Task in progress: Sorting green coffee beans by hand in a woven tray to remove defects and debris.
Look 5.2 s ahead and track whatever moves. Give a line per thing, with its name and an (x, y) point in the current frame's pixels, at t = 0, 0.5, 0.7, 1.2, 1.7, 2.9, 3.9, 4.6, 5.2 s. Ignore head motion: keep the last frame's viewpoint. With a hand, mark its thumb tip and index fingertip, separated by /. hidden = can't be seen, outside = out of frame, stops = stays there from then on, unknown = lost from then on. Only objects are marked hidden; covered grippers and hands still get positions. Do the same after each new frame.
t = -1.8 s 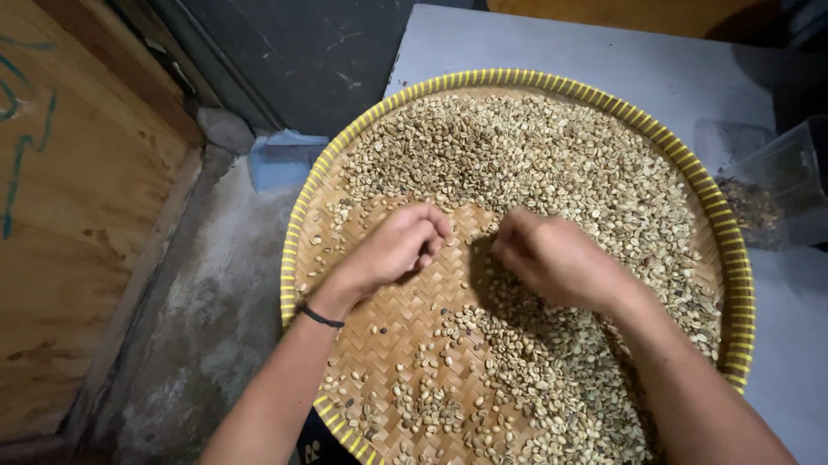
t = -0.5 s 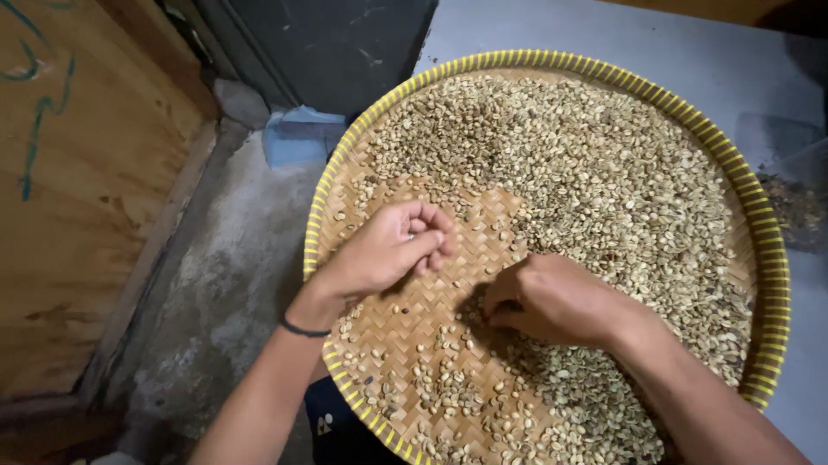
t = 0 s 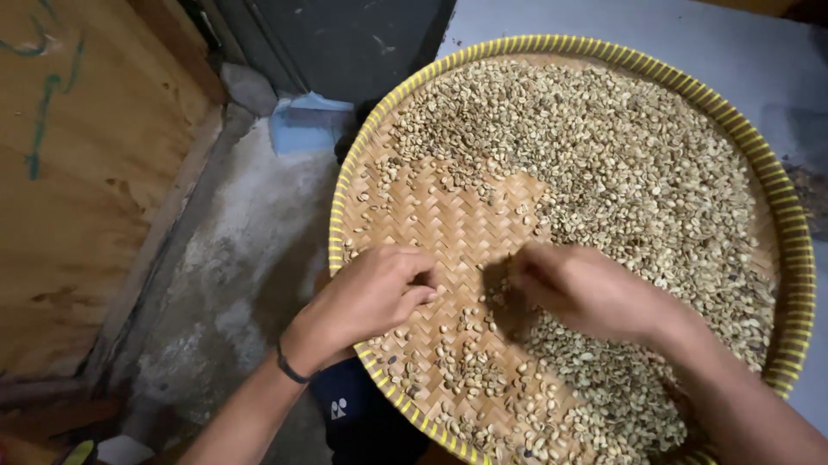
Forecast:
left hand: (429, 293)/(427, 291) (442, 289)/(434, 281) (449, 292)/(435, 281) (446, 220)/(445, 227) (436, 160)/(445, 170) (442, 153)/(440, 158) (420, 119)/(419, 125) (425, 148)/(431, 144) (425, 149)/(427, 150)
right hand: (529, 288)/(527, 295) (575, 280)/(543, 295) (561, 297)/(545, 292) (532, 278)/(522, 271) (525, 285)/(521, 274) (484, 168)/(472, 160) (468, 165)/(453, 157) (524, 138)/(514, 151) (509, 168)/(494, 153)

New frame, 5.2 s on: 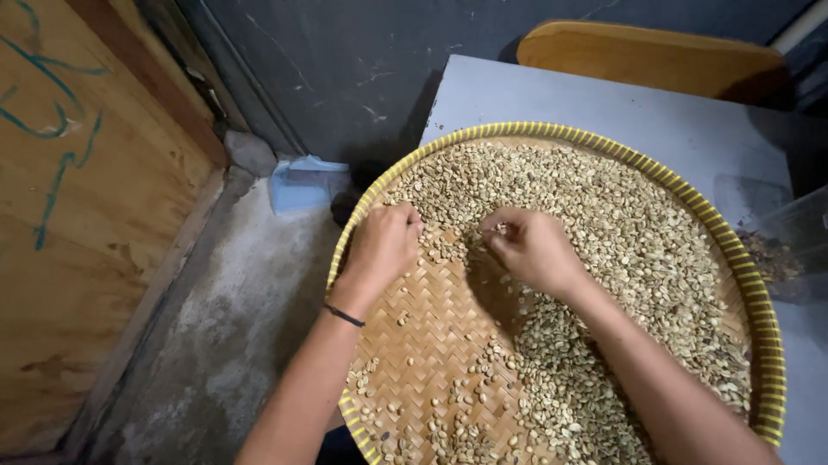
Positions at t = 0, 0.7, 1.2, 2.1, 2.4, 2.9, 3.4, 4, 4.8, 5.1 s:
left hand: (413, 229)/(415, 229) (430, 230)/(432, 226) (467, 250)/(474, 250) (462, 257)/(463, 259) (468, 253)/(481, 249) (448, 256)/(461, 265) (457, 255)/(469, 257) (478, 273)/(483, 274) (484, 242)/(482, 250) (494, 245)/(492, 245)
right hand: (490, 248)/(476, 234) (506, 220)/(493, 226) (558, 238)/(568, 230) (522, 288)/(499, 285) (544, 262)/(518, 237) (518, 276)/(500, 266) (517, 288)/(506, 280) (551, 259)/(536, 253) (543, 286)/(534, 288) (571, 245)/(563, 252)

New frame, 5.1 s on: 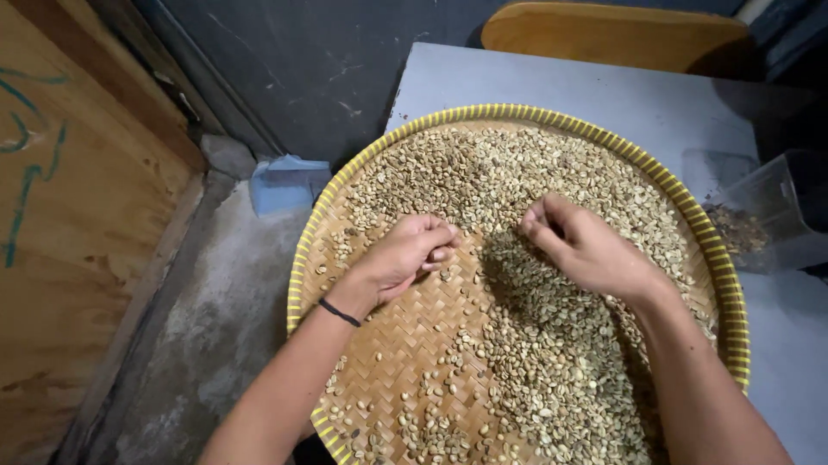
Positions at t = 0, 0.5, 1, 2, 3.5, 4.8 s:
left hand: (455, 236)/(454, 236) (475, 225)/(484, 228) (486, 241)/(494, 239) (469, 240)/(470, 244) (473, 238)/(467, 244) (510, 319)/(522, 318)
right hand: (532, 231)/(525, 238) (514, 257)/(505, 247) (560, 213)/(550, 212) (512, 264)/(493, 261) (479, 308)/(471, 299) (552, 220)/(538, 226)

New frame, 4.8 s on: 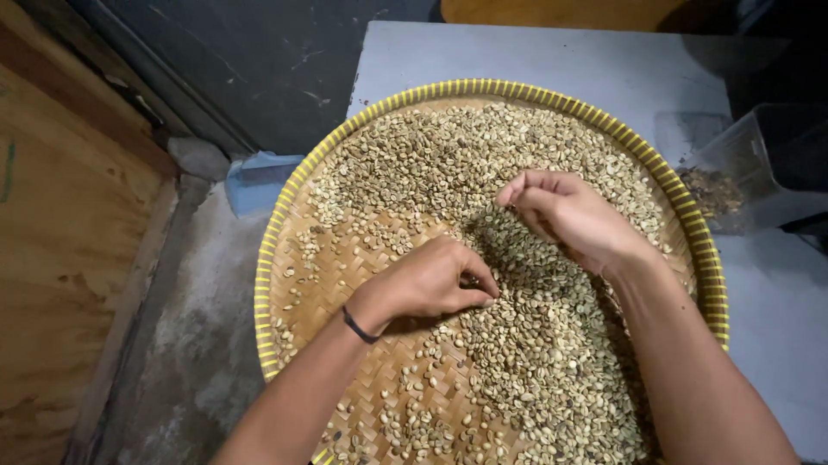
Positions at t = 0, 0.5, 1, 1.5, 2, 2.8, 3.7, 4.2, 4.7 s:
pile of green coffee beans: (524, 232) (524, 232) (524, 232) (524, 232) (524, 232) (524, 232) (524, 232) (505, 226) (516, 226)
left hand: (483, 306)/(495, 303) (452, 226)/(454, 238) (475, 324)/(480, 315) (449, 219)/(460, 231) (464, 209)/(509, 198) (521, 255)/(510, 195) (525, 253)/(515, 196) (452, 206)/(433, 146) (546, 329)/(508, 260)
right hand: (518, 200)/(504, 207) (495, 268)/(485, 261) (511, 262)/(501, 265) (501, 253)/(495, 252) (519, 212)/(485, 220) (602, 194)/(624, 249) (620, 185)/(606, 164) (532, 228)/(541, 176) (536, 223)/(540, 177)

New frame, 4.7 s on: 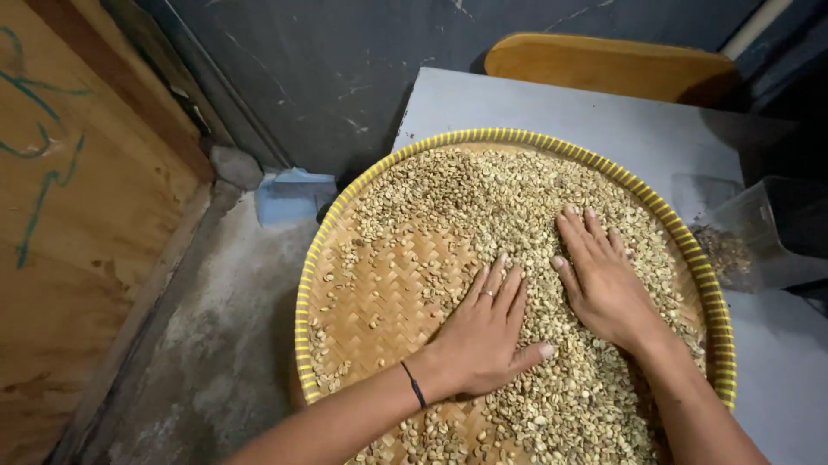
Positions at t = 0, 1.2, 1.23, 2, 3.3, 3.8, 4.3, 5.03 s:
pile of green coffee beans: (537, 258) (523, 282) (522, 281) (507, 288) (529, 271) (529, 271) (530, 278) (539, 274)
left hand: (558, 352)/(525, 290) (420, 254)/(416, 219) (419, 255)/(416, 220) (437, 290)/(455, 266) (503, 249)/(500, 244) (492, 243)/(505, 247) (477, 234)/(484, 242) (477, 222)/(478, 237)
right hand: (553, 259)/(560, 219) (423, 393)/(412, 325) (427, 393)/(414, 326) (500, 340)/(514, 281) (529, 326)/(527, 313) (534, 289)/(533, 286) (563, 274)/(551, 250) (431, 339)/(435, 289)

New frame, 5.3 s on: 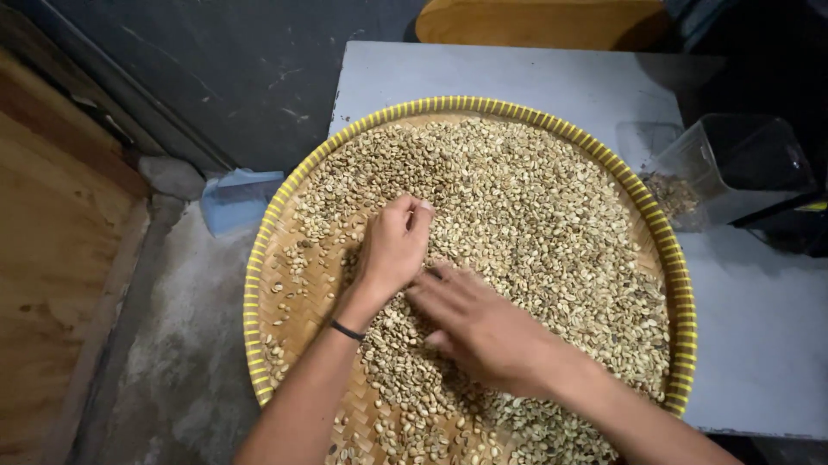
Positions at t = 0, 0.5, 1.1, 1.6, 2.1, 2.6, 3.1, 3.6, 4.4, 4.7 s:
left hand: (424, 208)/(431, 221) (469, 277)/(480, 276) (456, 251)/(460, 251) (476, 310)/(474, 289) (452, 279)/(463, 274) (455, 263)/(474, 258) (482, 279)/(489, 277) (475, 287)/(475, 296) (476, 276)/(472, 287) (448, 220)/(455, 228)
right hand: (425, 345)/(404, 293) (516, 256)/(510, 255) (516, 293)/(513, 317) (525, 243)/(515, 251) (524, 252)/(513, 246) (504, 268)/(498, 258) (515, 254)/(521, 254) (524, 278)/(511, 289) (523, 276)/(514, 279) (519, 276)/(504, 284)

